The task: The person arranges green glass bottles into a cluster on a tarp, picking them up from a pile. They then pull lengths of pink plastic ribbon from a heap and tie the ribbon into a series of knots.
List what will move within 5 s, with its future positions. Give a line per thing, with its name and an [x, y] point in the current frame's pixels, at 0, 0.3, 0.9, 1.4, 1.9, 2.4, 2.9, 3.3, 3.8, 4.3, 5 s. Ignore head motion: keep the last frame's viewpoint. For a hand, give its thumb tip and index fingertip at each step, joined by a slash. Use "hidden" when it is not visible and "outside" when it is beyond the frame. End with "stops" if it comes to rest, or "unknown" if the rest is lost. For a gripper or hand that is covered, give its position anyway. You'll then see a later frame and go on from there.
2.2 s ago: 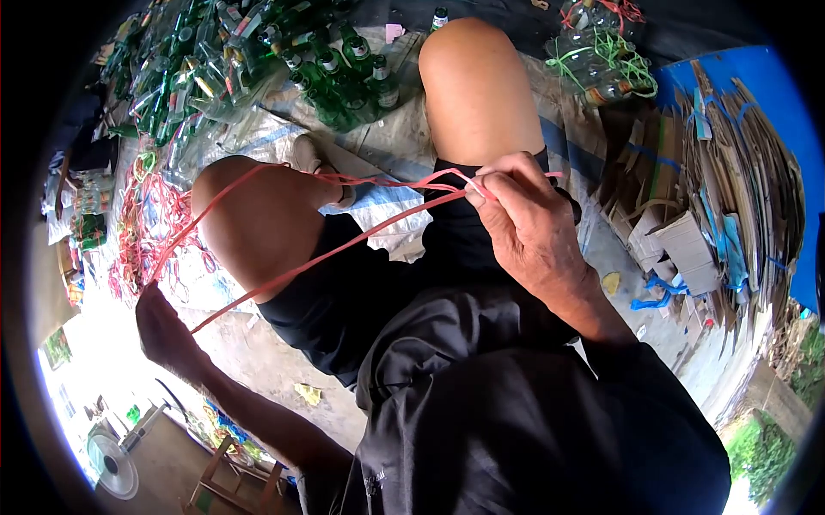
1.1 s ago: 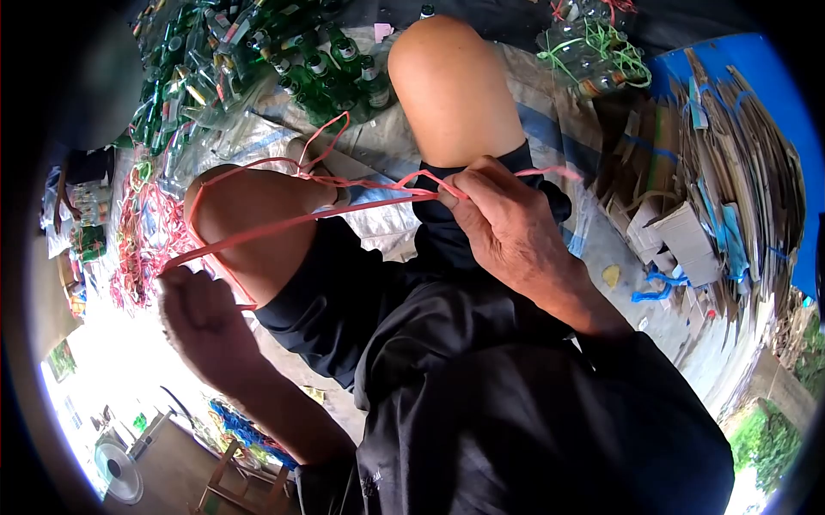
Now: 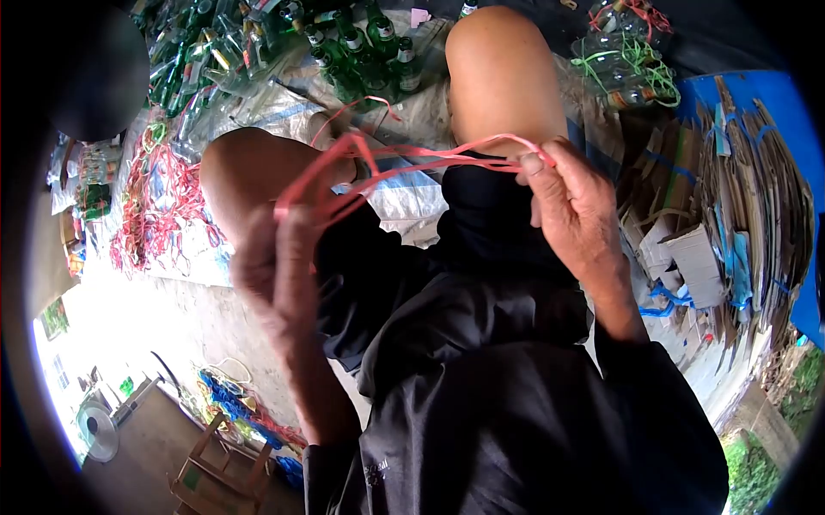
length of pink plastic ribbon: [400, 160] [347, 155] [406, 122] [402, 140] [388, 141] [380, 119] [225, 141] [262, 233] [376, 118] [393, 154] [299, 195]
left hand: [293, 212]/[303, 222] [132, 259]/[152, 252] [390, 162]/[372, 126] [390, 150]/[382, 145] [379, 154]/[372, 145] [372, 158]/[367, 135] [212, 170]/[238, 155] [117, 204]/[136, 178] [381, 138]/[389, 139] [397, 171]/[397, 173] [200, 215]/[225, 203]
right hand: [523, 161]/[526, 163] [537, 144]/[529, 142] [677, 140]/[625, 114] [758, 149]/[728, 136] [435, 155]/[431, 104] [377, 129]/[375, 107] [445, 115]/[398, 77] [340, 254]/[341, 243] [409, 167]/[411, 166] [422, 185]/[427, 180] [415, 164]/[431, 167]

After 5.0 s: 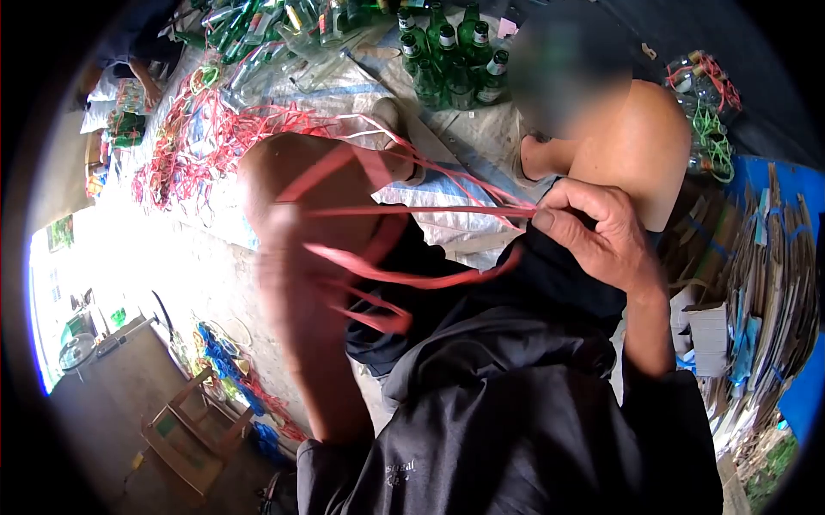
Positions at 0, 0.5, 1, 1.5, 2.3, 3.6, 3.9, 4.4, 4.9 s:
length of pink plastic ribbon: [412, 212] [510, 211] [534, 233] [558, 305] [491, 213] [483, 160] [471, 115] [481, 101] [537, 101]
tangled heap of pink ribbon: [204, 142] [204, 142] [204, 142] [204, 142] [204, 142] [204, 142] [204, 142] [226, 124] [226, 136]
left hand: [278, 198]/[312, 192] [496, 218]/[499, 226] [532, 275]/[528, 266] [570, 335]/[572, 325] [469, 207]/[490, 202] [211, 155]/[223, 147] [317, 149]/[303, 128] [302, 138]/[303, 132] [275, 151]/[276, 148]
right hand: [538, 216]/[545, 219] [521, 233]/[515, 232] [555, 160]/[532, 175] [471, 203]/[459, 215] [560, 277]/[551, 284] [481, 126]/[478, 145] [476, 83]/[475, 103] [529, 48]/[519, 65] [708, 48]/[688, 34]

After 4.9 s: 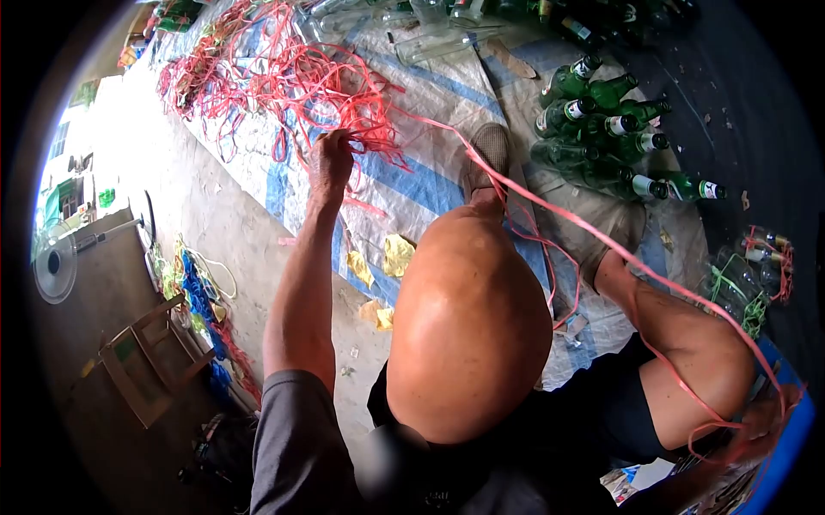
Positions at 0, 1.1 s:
length of pink plastic ribbon: [670, 286] [632, 235]
tangled heap of pink ribbon: [284, 88] [303, 96]
left hand: [343, 136]/[345, 131] [321, 180]/[329, 164]

